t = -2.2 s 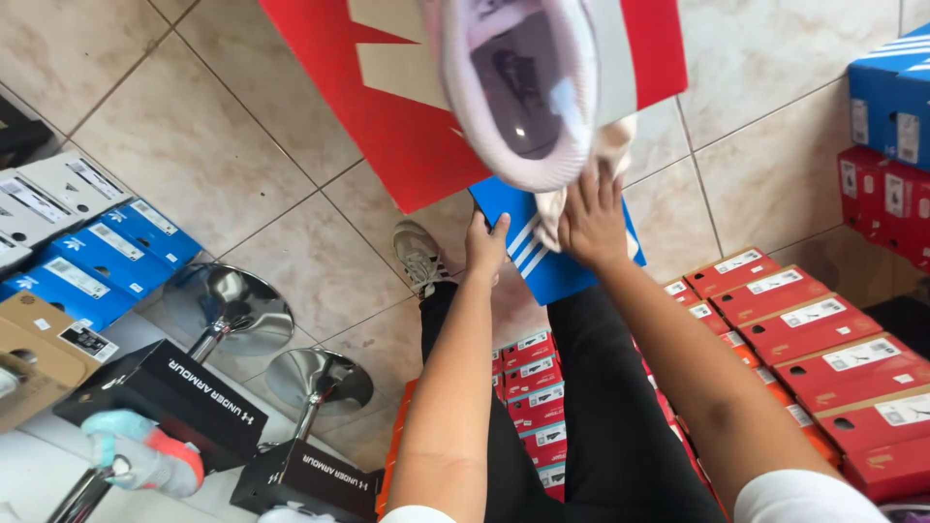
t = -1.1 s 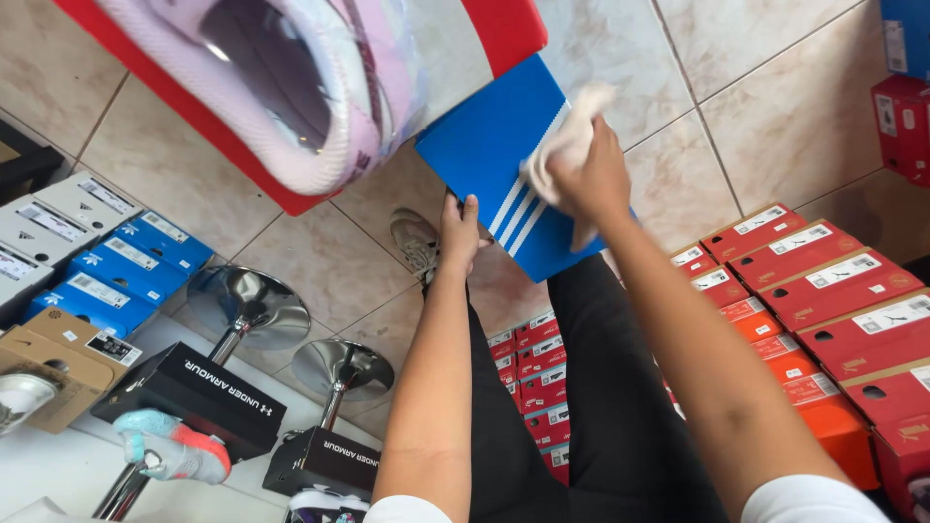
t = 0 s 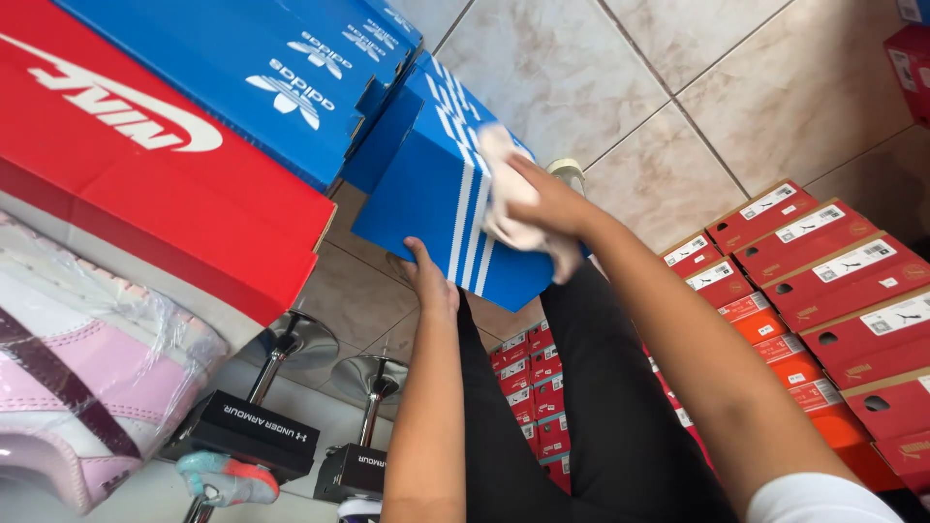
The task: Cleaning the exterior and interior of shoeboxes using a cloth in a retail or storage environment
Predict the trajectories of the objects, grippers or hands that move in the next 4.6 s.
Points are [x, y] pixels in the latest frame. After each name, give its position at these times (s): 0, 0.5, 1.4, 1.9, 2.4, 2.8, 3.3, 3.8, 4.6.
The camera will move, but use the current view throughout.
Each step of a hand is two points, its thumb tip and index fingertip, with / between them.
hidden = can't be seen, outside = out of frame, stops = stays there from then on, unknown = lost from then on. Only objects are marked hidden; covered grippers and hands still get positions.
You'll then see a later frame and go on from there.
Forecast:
beige cleaning cloth: [511, 192] [473, 143] [574, 282] [556, 295] [503, 335] [406, 302] [358, 273] [350, 270] [282, 461]
blue Adidas shoebox: [453, 196] [480, 184] [493, 182] [496, 176] [509, 160] [509, 160] [475, 196] [446, 205] [310, 340]
left hand: [402, 227]/[396, 236] [419, 218]/[418, 219] [439, 223]/[429, 229] [442, 215]/[431, 216] [450, 255]/[426, 232] [390, 295]/[389, 288] [328, 264]/[351, 251] [336, 265]/[356, 272] [296, 510]/[292, 457]
right hand: [507, 211]/[507, 159] [457, 186]/[475, 129] [587, 280]/[610, 264] [604, 261]/[590, 272] [517, 313]/[513, 301] [462, 270]/[486, 232] [441, 263]/[476, 188] [434, 256]/[472, 186] [346, 499]/[312, 464]

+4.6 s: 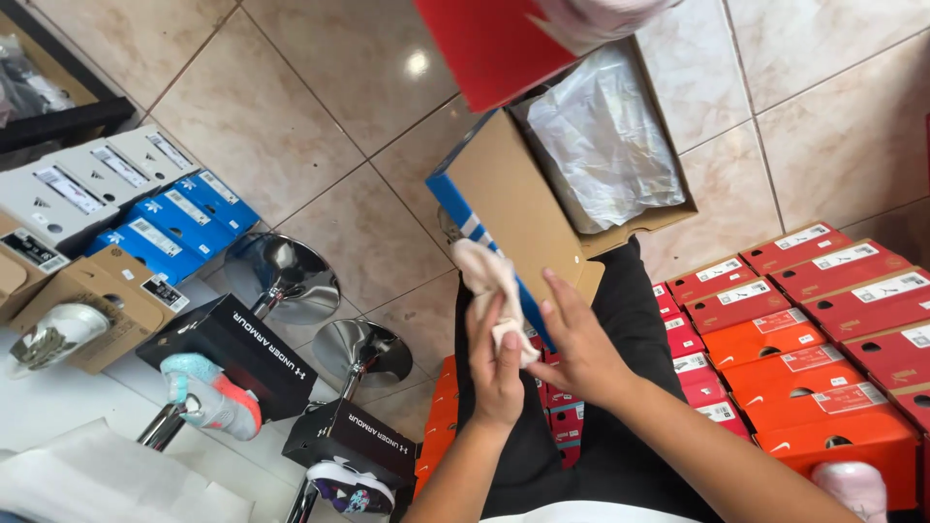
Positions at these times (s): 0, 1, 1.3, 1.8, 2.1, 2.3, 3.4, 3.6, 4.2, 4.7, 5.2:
beige cleaning cloth: [491, 291] [422, 226] [390, 271] [411, 273] [467, 237] [422, 229] [403, 233] [493, 294] [635, 256] [651, 298] [827, 328]
blue Adidas shoebox: [570, 174] [469, 229] [466, 233] [464, 242] [480, 236] [479, 237] [456, 234] [447, 210] [560, 158] [619, 187] outside
left hand: [503, 335]/[494, 294] [355, 279]/[350, 257] [358, 277]/[355, 252] [366, 280]/[357, 252] [371, 279]/[364, 250] [378, 280]/[369, 251] [371, 281]/[358, 252] [378, 281]/[372, 246] [528, 170]/[491, 161] [603, 177]/[561, 164] outside
right hand: [518, 355]/[530, 294] [425, 256]/[406, 216] [395, 294]/[380, 257] [411, 295]/[409, 252] [456, 248]/[493, 205] [420, 247]/[440, 205] [418, 264]/[400, 223] [514, 309]/[497, 288] [619, 246]/[653, 206] [648, 280]/[667, 250] [857, 315]/[873, 305]

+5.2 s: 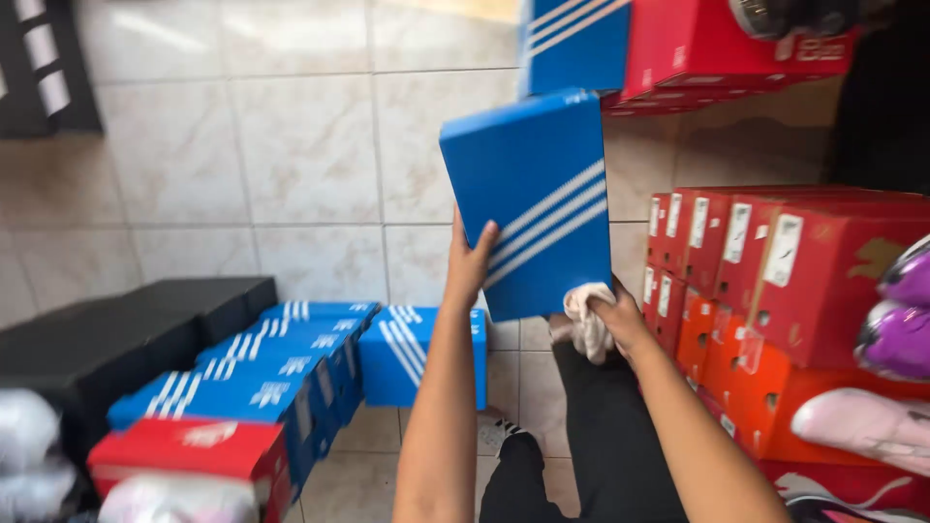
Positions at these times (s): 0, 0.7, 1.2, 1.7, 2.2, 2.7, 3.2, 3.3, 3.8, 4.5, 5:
beige cleaning cloth: [587, 317] [621, 141] [619, 113] [617, 114] [548, 256] [451, 405] [477, 349] [449, 337] [440, 325] [382, 334] [359, 337]
blue Adidas shoebox: [530, 206] [602, 23] [616, 10] [607, 21] [575, 78] hidden hidden hidden hidden hidden hidden
left hand: [498, 216]/[460, 192] [565, 43]/[524, 30] [552, 24]/[534, 72] [544, 46]/[537, 72] [537, 262]/[528, 245] [436, 414]/[435, 401] [422, 402]/[409, 392] [419, 387]/[402, 376] [413, 359]/[392, 348] [420, 358]/[398, 350] [417, 369]/[408, 358]
right hand: [581, 299]/[594, 267] [637, 114]/[638, 116] [658, 81]/[639, 88] [651, 75]/[629, 84] [552, 230]/[543, 229] [442, 411]/[449, 388] [474, 369]/[478, 345] [461, 359]/[459, 336] [432, 363]/[409, 352] [392, 348]/[372, 330] [357, 394]/[363, 377]

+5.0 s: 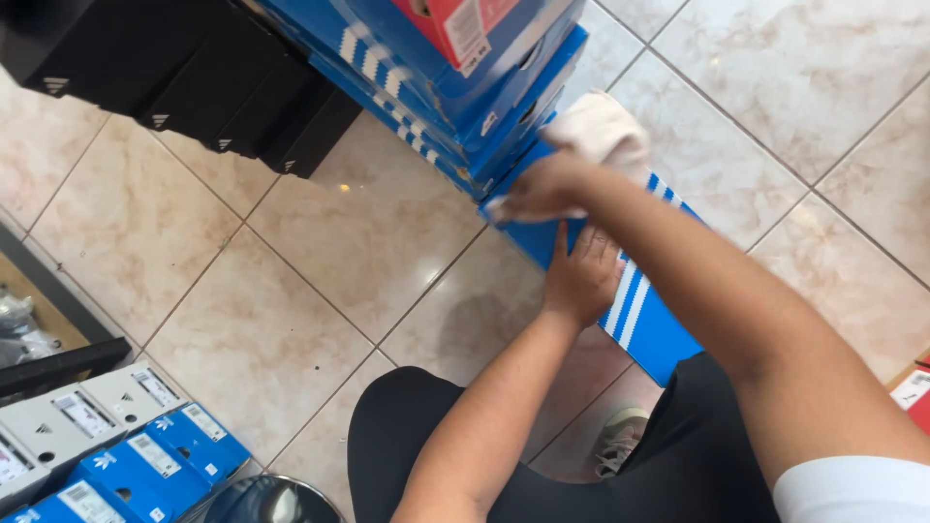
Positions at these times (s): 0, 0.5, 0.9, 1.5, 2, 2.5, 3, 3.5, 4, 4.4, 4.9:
beige cleaning cloth: [599, 138] [598, 142] [574, 132] [613, 129] [741, 270] [626, 150] [622, 175] [607, 144] [599, 176] [613, 290] [589, 234]
blue Adidas shoebox: [625, 269] [625, 269] [620, 269] [640, 259] [638, 263] [625, 267] [602, 258] [607, 263] [597, 258] [609, 222] [614, 238]
left hand: [619, 261]/[617, 236] [612, 266]/[614, 248] [615, 258]/[612, 221] [621, 264]/[622, 223] [621, 265]/[618, 223] [615, 266]/[616, 227] [523, 219]/[521, 178] [516, 205]/[523, 178] [511, 196]/[517, 169] stops
right hand: [505, 202]/[515, 197] [514, 191]/[529, 190] [576, 151]/[593, 131] [609, 130]/[619, 131] [715, 273]/[706, 268] [617, 194]/[622, 182] [585, 250]/[590, 207] [555, 237]/[556, 189] [600, 274]/[587, 243] [661, 303]/[641, 306] [548, 279]/[549, 226]

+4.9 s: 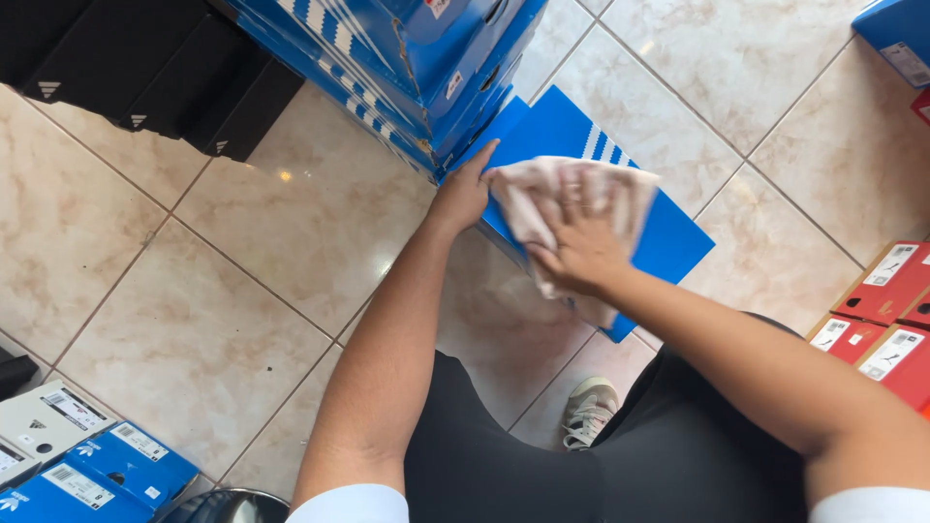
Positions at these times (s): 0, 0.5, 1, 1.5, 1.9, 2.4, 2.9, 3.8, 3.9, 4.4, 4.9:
beige cleaning cloth: [570, 211] [563, 179] [557, 212] [571, 244] [579, 269] [698, 328] [692, 328] [496, 346] [466, 312] [418, 290] [437, 294]
blue Adidas shoebox: [596, 215] [596, 220] [625, 276] [625, 276] [625, 276] [607, 261] [613, 268] [536, 298] [524, 290] [491, 316] [490, 297]
left hand: [495, 167]/[497, 139] [489, 173]/[491, 148] [589, 251]/[563, 204] [603, 286]/[589, 241] [549, 221]/[562, 178] [574, 182]/[561, 144] [568, 190]/[554, 156] [385, 258]/[370, 234] [371, 263]/[346, 240] [332, 251]/[337, 254] [324, 249]/[332, 253]
right hand: [530, 256]/[530, 203] [527, 201]/[525, 147] [578, 231]/[564, 173] [589, 241]/[591, 182] [586, 297]/[595, 238] [668, 333]/[652, 328] [709, 305]/[701, 306] [514, 391]/[517, 385] [476, 363]/[472, 333] [411, 352]/[385, 315] [427, 368]/[407, 321]

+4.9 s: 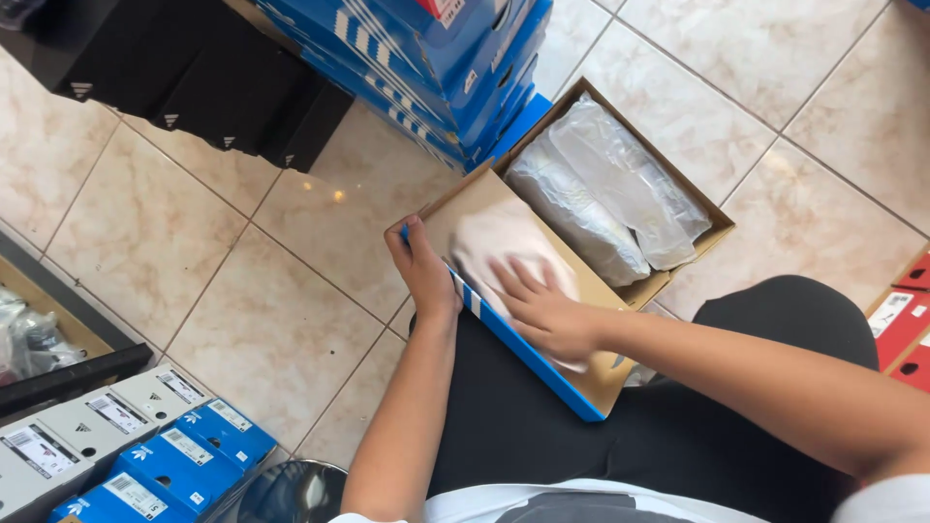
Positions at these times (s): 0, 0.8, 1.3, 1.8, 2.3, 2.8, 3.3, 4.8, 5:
beige cleaning cloth: [509, 259] [624, 318] [760, 282] [741, 298] outside hidden hidden outside outside
blue Adidas shoebox: [564, 244] [573, 259] [623, 196] [631, 208] outside hidden hidden outside outside
left hand: [413, 219]/[418, 224] [446, 220]/[438, 215] [544, 161]/[516, 135] [563, 173]/[527, 170] outside unknown
right hand: [506, 324]/[482, 286] [629, 313]/[615, 285] [735, 205]/[737, 217] [726, 220]/[716, 228] outside unknown

